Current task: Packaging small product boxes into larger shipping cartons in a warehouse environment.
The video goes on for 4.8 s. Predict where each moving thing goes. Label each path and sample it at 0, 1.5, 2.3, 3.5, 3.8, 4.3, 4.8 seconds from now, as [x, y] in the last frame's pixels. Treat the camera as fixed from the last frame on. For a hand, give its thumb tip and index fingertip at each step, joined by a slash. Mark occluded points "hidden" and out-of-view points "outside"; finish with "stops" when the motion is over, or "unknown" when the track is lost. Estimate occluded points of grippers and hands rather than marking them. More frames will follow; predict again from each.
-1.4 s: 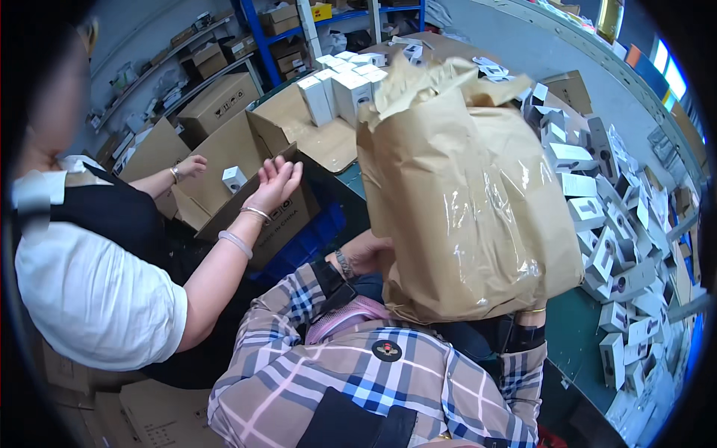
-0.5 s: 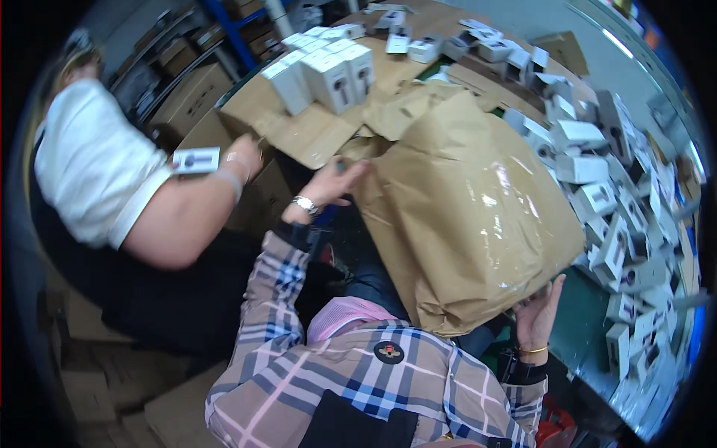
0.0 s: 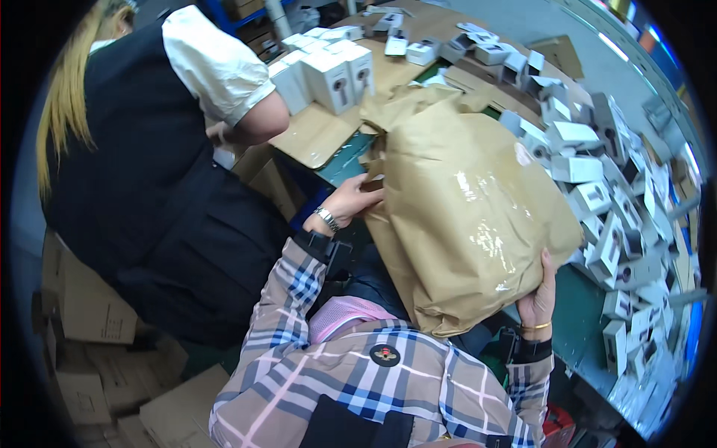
brown paper package of flat boxes: [470, 207] [457, 174] [449, 106] [476, 120] [480, 112] [469, 107] [469, 107]
left hand: [389, 191]/[391, 183] [392, 245]/[390, 234] [517, 156]/[512, 161] [448, 148]/[426, 85] [479, 118]/[456, 63] [475, 90]/[471, 85] [353, 65]/[353, 62]
right hand: [550, 253]/[537, 239] [529, 256]/[532, 231] [544, 125]/[543, 110] [414, 224]/[405, 206] [487, 151]/[484, 140] [487, 78]/[480, 83] [498, 86]/[493, 88]

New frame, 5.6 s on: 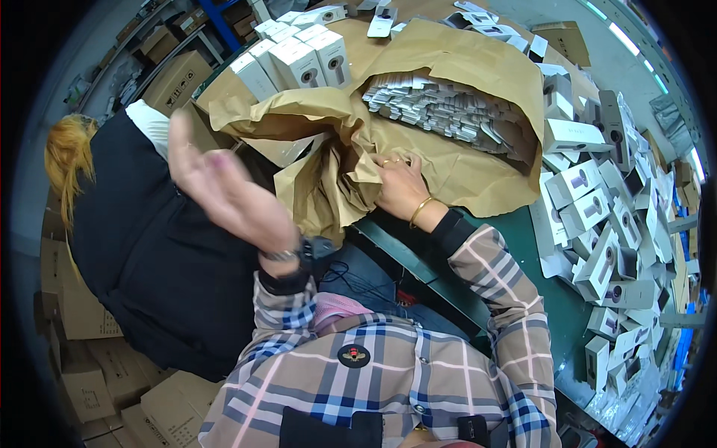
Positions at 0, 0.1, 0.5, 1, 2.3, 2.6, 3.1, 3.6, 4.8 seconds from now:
brown paper package of flat boxes: [448, 115] [454, 113] [446, 116] [452, 118] [458, 115] [458, 126] stops
torn sheet of brown paper: [314, 157] [281, 153] [301, 158] [290, 159] [354, 239] [380, 231] [286, 372] [84, 413] hidden
left hand: [246, 148]/[213, 116] [409, 165]/[383, 85] [330, 177]/[314, 159] [379, 136]/[357, 103] [355, 231]/[353, 226] [363, 222]/[372, 210] [175, 321]/[155, 330] [100, 406]/[100, 404] [449, 415]/[475, 394]
right hand: [367, 190]/[362, 162] [369, 192]/[363, 167] [376, 189]/[370, 172] [391, 189]/[386, 174] [440, 189]/[443, 176] [471, 226]/[476, 233] [495, 281]/[487, 267] [430, 281]/[423, 274] [476, 268]/[476, 264]

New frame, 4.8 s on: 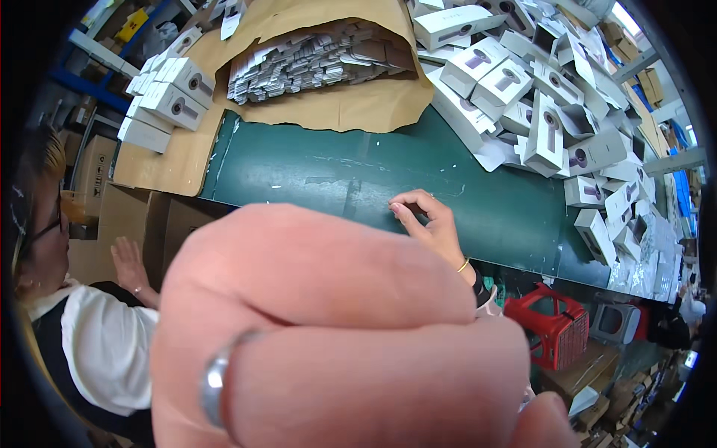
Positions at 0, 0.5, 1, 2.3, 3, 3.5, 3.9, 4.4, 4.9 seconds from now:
left hand: [308, 424]/[270, 412] [474, 371]/[483, 370] [339, 268]/[323, 253] [298, 224]/[293, 217] [314, 231]/[308, 222] [324, 232]/[317, 221] [307, 230]/[297, 220] [297, 223]/[293, 218] [284, 221]/[281, 220]
right hand: [395, 209]/[395, 205] [375, 212]/[373, 209] [381, 235]/[379, 230] [350, 231]/[348, 229] [356, 237]/[356, 235] [356, 232]/[359, 235] [347, 232]/[350, 233] [347, 231]/[350, 232] [350, 241]/[356, 238]

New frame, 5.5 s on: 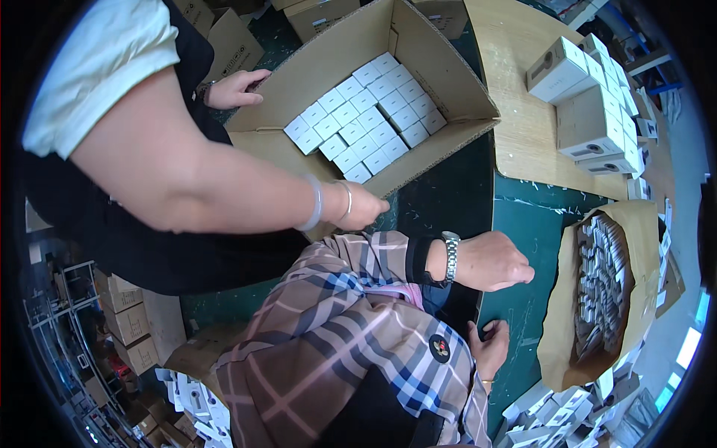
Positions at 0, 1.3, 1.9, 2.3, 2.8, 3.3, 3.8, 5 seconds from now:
open cardboard shipping carton: [364, 118] [364, 118] [354, 20] [348, 24] [352, 22] [351, 27] [351, 42] [344, 51]
left hand: [515, 282]/[516, 278] [396, 51]/[406, 26] [353, 34]/[362, 35] [344, 48]/[349, 45] [335, 31]/[333, 43] [324, 74]/[309, 89] [326, 77]/[314, 96] [339, 77]/[324, 86]
right hand: [471, 328]/[488, 334] [473, 323]/[492, 329] [478, 287]/[499, 288] [479, 292]/[496, 294] [461, 81]/[462, 78] [420, 52]/[433, 51] [426, 66]/[428, 70] [459, 38]/[467, 32]

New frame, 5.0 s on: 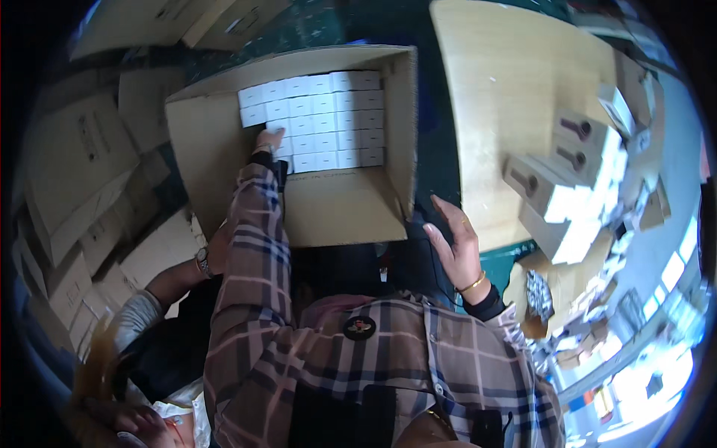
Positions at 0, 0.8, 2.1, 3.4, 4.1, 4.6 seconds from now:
small white product box: [542, 187] [525, 183] [264, 149] [266, 136] hidden hidden
left hand: [289, 123]/[277, 129] [337, 164]/[326, 146] [241, 148]/[251, 140] [266, 138]/[273, 141] [255, 138]/[253, 143] [373, 180]/[372, 179]
right hand: [432, 223]/[441, 196] [543, 208]/[554, 177] [275, 160]/[263, 142] [271, 131]/[255, 124] [397, 193]/[376, 172] [508, 261]/[543, 244]

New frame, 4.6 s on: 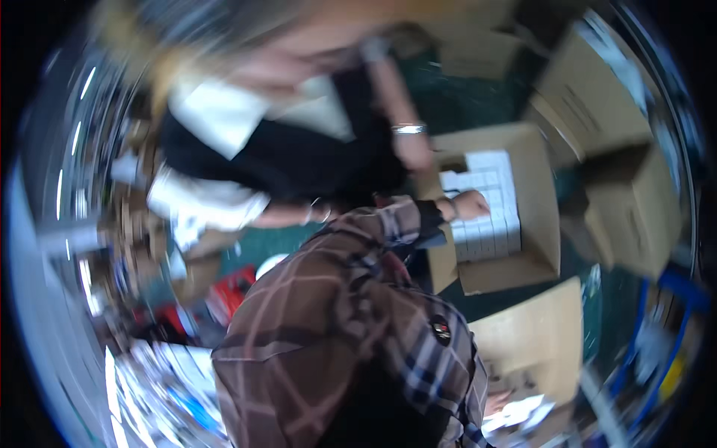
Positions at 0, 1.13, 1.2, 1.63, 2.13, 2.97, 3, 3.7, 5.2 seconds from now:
open cardboard shipping carton: [491, 207] [412, 353] [410, 348] [401, 350] [404, 379] stops
small white product box: hidden [377, 365] [375, 360] [388, 353] [389, 356] [436, 357] stops
small white product box: hidden hidden hidden hidden hidden [310, 368] [310, 368] [320, 383] [338, 371]
left hand: [484, 219]/[480, 220] [389, 331]/[392, 325] [388, 326]/[391, 320] [401, 321]/[402, 315] [389, 349]/[387, 351] [396, 341]/[396, 340] [395, 341]/[396, 340] [388, 350]/[389, 347] [388, 348]/[389, 345]
right hand: [518, 329]/[547, 333] [375, 366]/[377, 379] [375, 363]/[378, 375] [386, 361]/[394, 373] [394, 375]/[388, 385] [315, 372]/[301, 377] [315, 370]/[301, 376] [321, 381]/[314, 392] [336, 368]/[331, 380]

